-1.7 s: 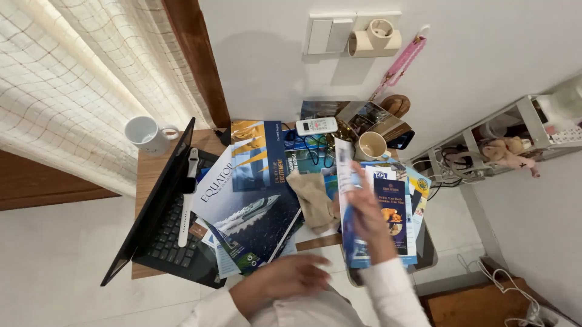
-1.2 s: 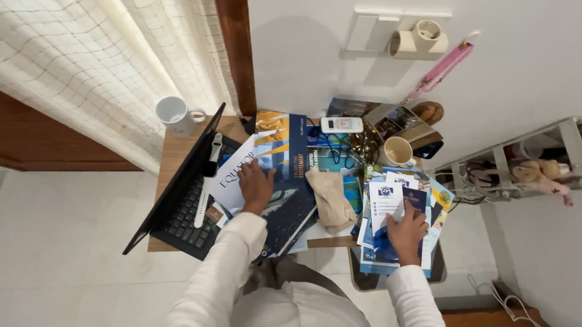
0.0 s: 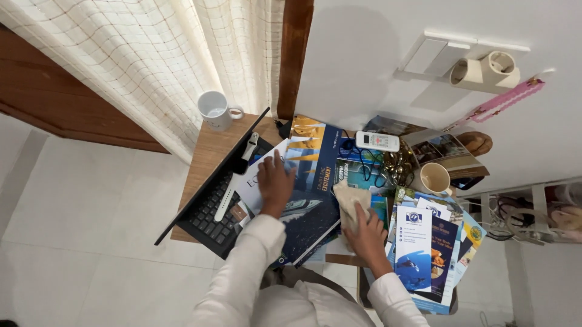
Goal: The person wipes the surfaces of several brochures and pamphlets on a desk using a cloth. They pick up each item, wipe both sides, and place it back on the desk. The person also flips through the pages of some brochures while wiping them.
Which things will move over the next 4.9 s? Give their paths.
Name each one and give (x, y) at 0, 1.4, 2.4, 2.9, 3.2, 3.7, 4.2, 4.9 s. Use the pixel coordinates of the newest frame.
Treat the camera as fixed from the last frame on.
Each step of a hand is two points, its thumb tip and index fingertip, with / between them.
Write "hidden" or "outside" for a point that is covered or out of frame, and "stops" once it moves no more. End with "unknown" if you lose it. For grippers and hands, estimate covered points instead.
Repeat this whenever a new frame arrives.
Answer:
beige cloth: (353, 205) (290, 213) (334, 188) (312, 209) (344, 226) (359, 226) (361, 224) (273, 229)
navy and gold Enjoy the Excitement brochure: (314, 156) (304, 191) (301, 213) (303, 212) (315, 219) (312, 216) (316, 219) (309, 223)
left hand: (295, 168)/(275, 152) (261, 185)/(263, 184) (260, 206)/(258, 202) (263, 212)/(260, 206) (287, 235)/(283, 202) (304, 254)/(302, 220) (304, 235)/(303, 215) (259, 229)/(283, 224)
right hand: (344, 227)/(356, 203) (292, 240)/(283, 213) (332, 204)/(328, 182) (311, 231)/(305, 208) (342, 232)/(345, 209) (358, 224)/(363, 208) (363, 224)/(371, 207) (279, 257)/(266, 234)

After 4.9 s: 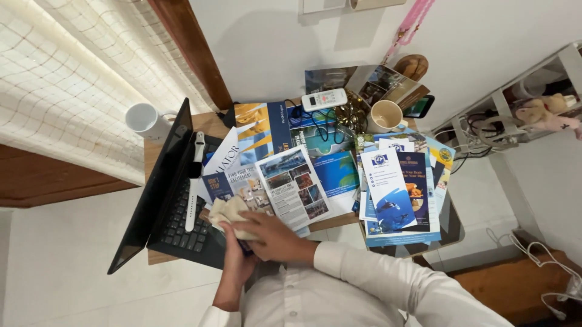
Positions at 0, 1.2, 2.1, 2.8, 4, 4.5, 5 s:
beige cloth: (231, 216) (251, 189) (320, 165) (331, 162) (344, 173) (346, 177) (323, 177)
navy and gold Enjoy the Excitement brochure: (265, 198) (276, 197) (265, 196) (265, 197) (263, 210) (260, 202) (269, 194)
left hand: (220, 223)/(250, 210) (236, 220)/(254, 220) (227, 220)/(233, 219) (309, 214)/(309, 198) (306, 235)/(305, 222) (299, 228)/(294, 228) (261, 231)/(252, 224)
right hand: (253, 242)/(231, 225) (258, 202)/(241, 188) (330, 182)/(318, 164) (339, 175)/(329, 153) (352, 184)/(354, 156) (356, 187)/(360, 160) (333, 182)/(334, 158)

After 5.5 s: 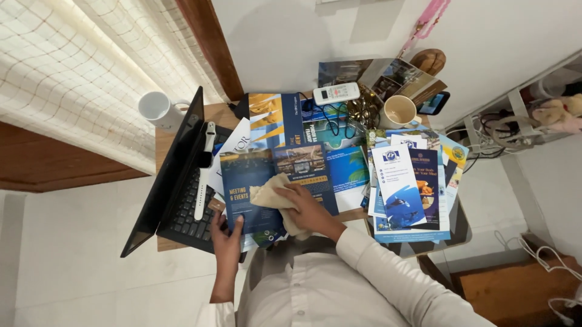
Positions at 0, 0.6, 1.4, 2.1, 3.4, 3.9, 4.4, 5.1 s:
beige cloth: (276, 200) (250, 220) (251, 195) (264, 199) (275, 198) (341, 152) stops
navy and gold Enjoy the Excitement brochure: (277, 189) (281, 189) (271, 178) (288, 196) (275, 197) (266, 201) (269, 198) (272, 192)
left hand: (239, 217)/(217, 210) (243, 217)/(241, 208) (244, 215)/(244, 206) (245, 226)/(239, 217) (236, 232)/(231, 223) (227, 236)/(224, 228) (227, 233)/(224, 225) (239, 225)/(236, 216)
right hand: (287, 208)/(275, 189) (271, 231)/(250, 226) (268, 207)/(242, 198) (280, 209)/(258, 203) (292, 206)/(270, 198) (313, 178)/(310, 158) (312, 190)/(320, 179) (318, 184)/(320, 180)

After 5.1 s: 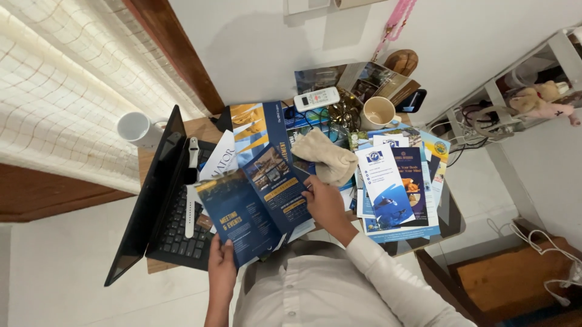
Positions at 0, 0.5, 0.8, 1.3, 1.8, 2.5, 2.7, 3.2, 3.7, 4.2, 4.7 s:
beige cloth: (326, 157) (326, 157) (326, 157) (326, 157) (314, 151) (236, 235) (237, 221) (274, 183) (249, 241) (310, 161) (321, 164)
navy and gold Enjoy the Excitement brochure: (258, 203) (259, 212) (255, 212) (255, 210) (253, 211) (265, 204) (263, 210) (266, 211) (266, 202) (252, 213) (247, 208)
left hand: (227, 239)/(224, 230) (249, 227)/(247, 214) (256, 234)/(241, 220) (215, 249)/(214, 232) (212, 243)/(211, 228) (236, 242)/(233, 226) (230, 248)/(225, 229) (233, 252)/(222, 240) (233, 247)/(227, 230) (211, 258)/(205, 242) (205, 258)/(198, 242)
right hand: (304, 192)/(305, 187) (255, 228)/(272, 222) (258, 209)/(270, 217) (296, 192)/(305, 202) (313, 166)/(316, 141) (243, 239)/(226, 218) (243, 221)/(230, 199) (270, 188)/(265, 171) (257, 246)/(241, 226) (322, 163)/(314, 147) (301, 186)/(303, 177)

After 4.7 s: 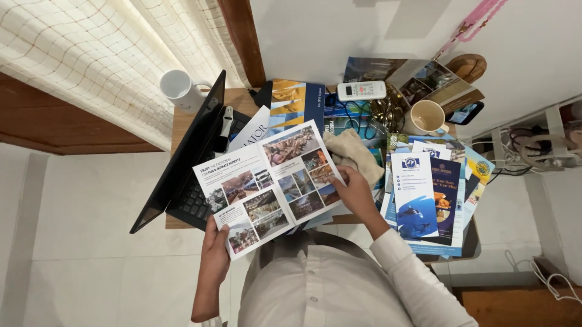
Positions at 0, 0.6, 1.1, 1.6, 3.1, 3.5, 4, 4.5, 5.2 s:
beige cloth: (355, 155) (355, 155) (355, 155) (355, 155) (355, 155) (355, 155) (347, 159) (349, 143) (328, 153)
navy and gold Enjoy the Excitement brochure: (272, 187) (277, 200) (261, 199) (263, 192) (415, 193) stops
navy and gold Enjoy the Excitement brochure: (297, 113) (297, 113) (297, 113) (297, 113) (297, 113) (297, 120) (290, 157) (297, 178) (290, 180)
left hand: (223, 227)/(218, 210) (253, 218)/(243, 203) (255, 217)/(249, 198) (272, 215)/(251, 197) (281, 152)/(256, 130) (274, 154)/(256, 137) (248, 180)/(244, 168) (302, 214)/(291, 186) (296, 224)/(264, 188)
right hand: (329, 177)/(333, 169) (300, 204)/(302, 199) (270, 236)/(267, 217) (271, 238)/(275, 199) (448, 210)/(459, 202) (369, 183)/(371, 162) (354, 162)/(350, 141) (355, 148)/(362, 125) (331, 152)/(335, 129)

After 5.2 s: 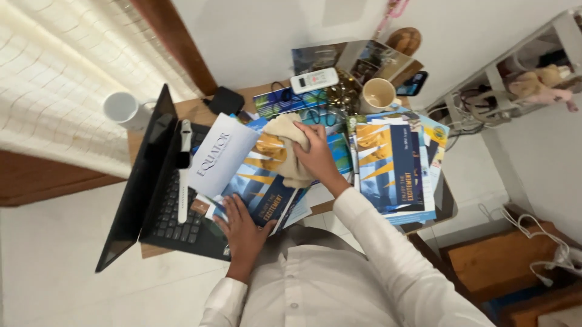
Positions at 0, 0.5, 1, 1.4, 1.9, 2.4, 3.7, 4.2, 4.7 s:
beige cloth: (291, 147) (251, 180) (261, 215) (287, 209) (305, 196) (281, 175) (242, 210) (247, 202) (310, 141)
navy and gold Enjoy the Excitement brochure: (260, 182) (259, 186) (266, 179) (265, 182) (266, 180) (256, 172) (255, 181) (249, 178) (230, 181)
left hand: (275, 223)/(236, 195) (274, 227)/(231, 198) (273, 228)/(244, 191) (275, 227)/(246, 190) (268, 220)/(246, 191) (235, 200)/(225, 197) (224, 209)/(229, 213) (225, 207)/(227, 205) (212, 215)/(217, 225)
right hand: (295, 146)/(293, 122) (255, 188)/(244, 171) (260, 217)/(258, 215) (288, 212)/(280, 216) (310, 189)/(295, 179) (280, 172)/(285, 153) (253, 219)/(230, 204) (254, 211)/(235, 192) (287, 156)/(285, 137)

